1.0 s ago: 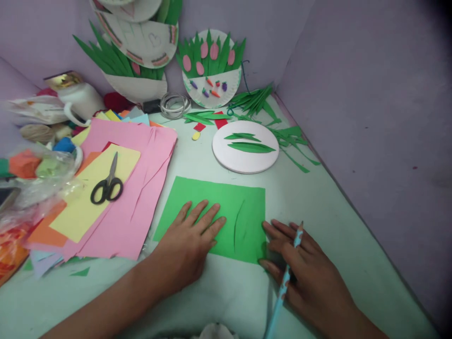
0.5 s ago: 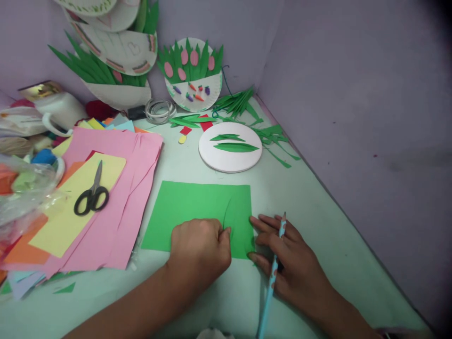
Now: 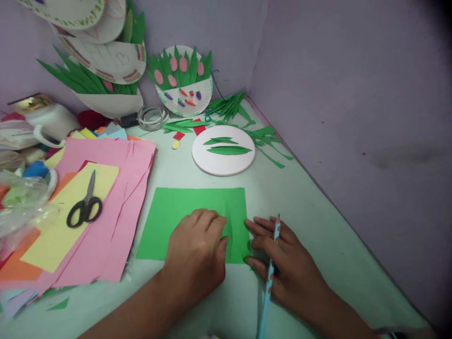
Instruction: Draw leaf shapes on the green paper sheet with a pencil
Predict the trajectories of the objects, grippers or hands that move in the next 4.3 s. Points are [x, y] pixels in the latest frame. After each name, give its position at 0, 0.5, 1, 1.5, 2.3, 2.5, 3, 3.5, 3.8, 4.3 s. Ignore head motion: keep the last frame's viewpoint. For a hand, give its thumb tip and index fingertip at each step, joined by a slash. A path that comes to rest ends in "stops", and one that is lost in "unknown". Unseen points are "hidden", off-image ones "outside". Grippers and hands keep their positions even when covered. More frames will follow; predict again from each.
light blue pencil: [270, 278] [269, 281] [269, 279] [270, 278] [271, 279] [271, 278] [340, 215] [319, 240] [310, 242] [277, 253]
left hand: [221, 234]/[225, 225] [225, 243]/[235, 220] [220, 241]/[231, 220] [222, 243]/[234, 224] [228, 243]/[236, 222] [228, 243]/[234, 221] [226, 244]/[233, 224] [227, 244]/[234, 222] [227, 244]/[235, 221] [225, 245]/[236, 225]
right hand: [253, 255]/[253, 254] [253, 255]/[252, 252] [253, 255]/[253, 252] [253, 254]/[253, 253] [252, 255]/[252, 253] [254, 254]/[255, 253] [317, 186]/[271, 197] [246, 206]/[242, 208] [243, 207]/[239, 207] [239, 212]/[232, 206]

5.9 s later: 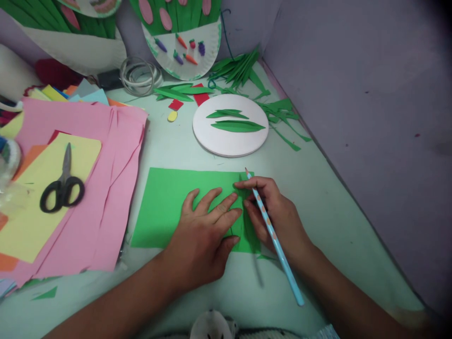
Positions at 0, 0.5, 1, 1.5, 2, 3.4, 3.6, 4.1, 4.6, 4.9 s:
light blue pencil: [274, 237] [274, 237] [276, 238] [350, 193] [336, 190] [327, 195] [328, 194] [328, 189] [326, 185] [327, 185]
right hand: [248, 202]/[242, 187] [248, 203]/[242, 187] [247, 203]/[243, 187] [267, 187]/[257, 192] [261, 184]/[253, 191] [251, 184]/[243, 191] [251, 184]/[244, 192] [252, 186]/[245, 198] [253, 189]/[248, 203] [254, 189]/[248, 204]

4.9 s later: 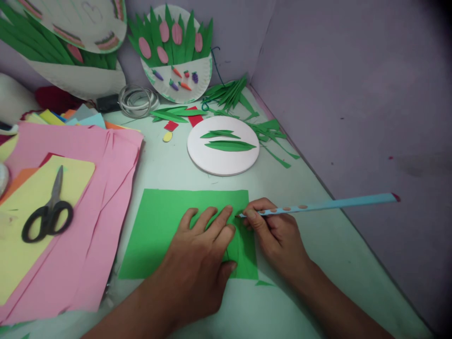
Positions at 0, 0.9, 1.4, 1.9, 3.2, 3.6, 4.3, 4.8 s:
light blue pencil: [317, 206] [321, 211] [326, 219] [328, 225] [340, 258] [344, 271] [330, 279] [333, 296]
left hand: [228, 258]/[236, 232] [227, 257]/[236, 223] [229, 257]/[237, 225] [231, 258]/[237, 230] [230, 259]/[236, 234] [230, 259]/[235, 234] [233, 264]/[235, 235] [233, 270]/[235, 237]
right hand: [248, 210]/[244, 225] [250, 214]/[245, 228] [252, 220]/[245, 232] [252, 224]/[246, 238] [255, 249]/[249, 264] [254, 261]/[249, 275] [253, 279]/[251, 297] [249, 264]/[240, 268]

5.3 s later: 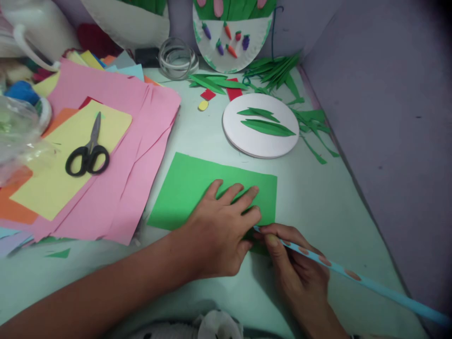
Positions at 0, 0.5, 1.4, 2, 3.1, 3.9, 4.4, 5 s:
light blue pencil: [351, 275] [352, 280] [360, 272] [365, 282] [371, 276] [356, 236] [352, 228] [353, 213]
left hand: [250, 243]/[256, 216] [252, 243]/[257, 216] [249, 247]/[256, 215] [249, 233]/[256, 215] [253, 243]/[257, 214] [252, 244]/[264, 198] stops
right hand: [269, 234]/[260, 235] [266, 235]/[257, 235] [271, 240]/[260, 249] [271, 247]/[260, 254] [275, 255]/[266, 269] [268, 224]/[262, 231] [267, 221]/[260, 232] [268, 213]/[260, 229]

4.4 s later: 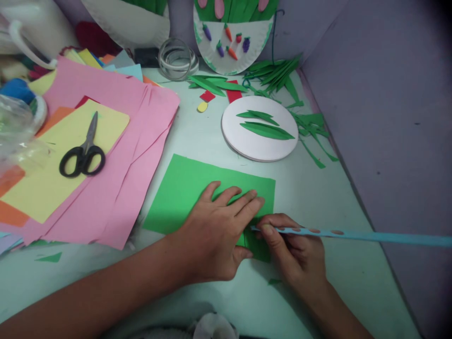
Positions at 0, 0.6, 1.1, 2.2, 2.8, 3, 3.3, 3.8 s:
light blue pencil: [351, 235] [352, 221] [351, 217] [333, 200] [338, 190] [339, 185] [342, 182] [346, 182]
left hand: [250, 250]/[263, 203] [252, 250]/[263, 203] [251, 249]/[262, 202] [251, 253]/[249, 248] [259, 249]/[252, 247] stops
right hand: [265, 226]/[258, 237] [266, 218]/[258, 234] [266, 212]/[265, 240] [265, 204]/[258, 223] [266, 193]/[260, 212] [266, 188]/[260, 205] [269, 184]/[261, 199] [271, 182]/[263, 195]

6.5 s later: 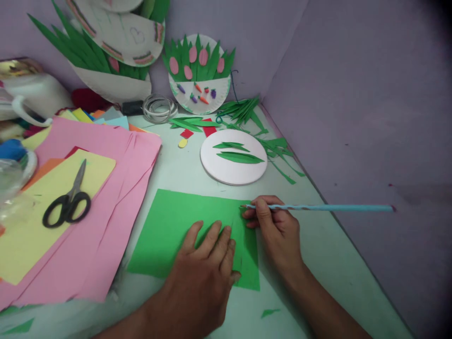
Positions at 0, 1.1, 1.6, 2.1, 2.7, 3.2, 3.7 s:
light blue pencil: [317, 207] [355, 218] [342, 237] [290, 294] [286, 323] [289, 280] [275, 229]
green paper leaf template: [234, 243] [212, 247] [210, 250] [210, 250] [210, 250] [218, 236] [222, 222]
left hand: [240, 272]/[237, 246] [207, 239]/[196, 256] unknown
right hand: [257, 200]/[249, 206] [296, 191]/[279, 193] [286, 195]/[275, 193] [254, 241]/[251, 227] [244, 282]/[244, 253] [257, 260]/[252, 237] [260, 221]/[257, 207]

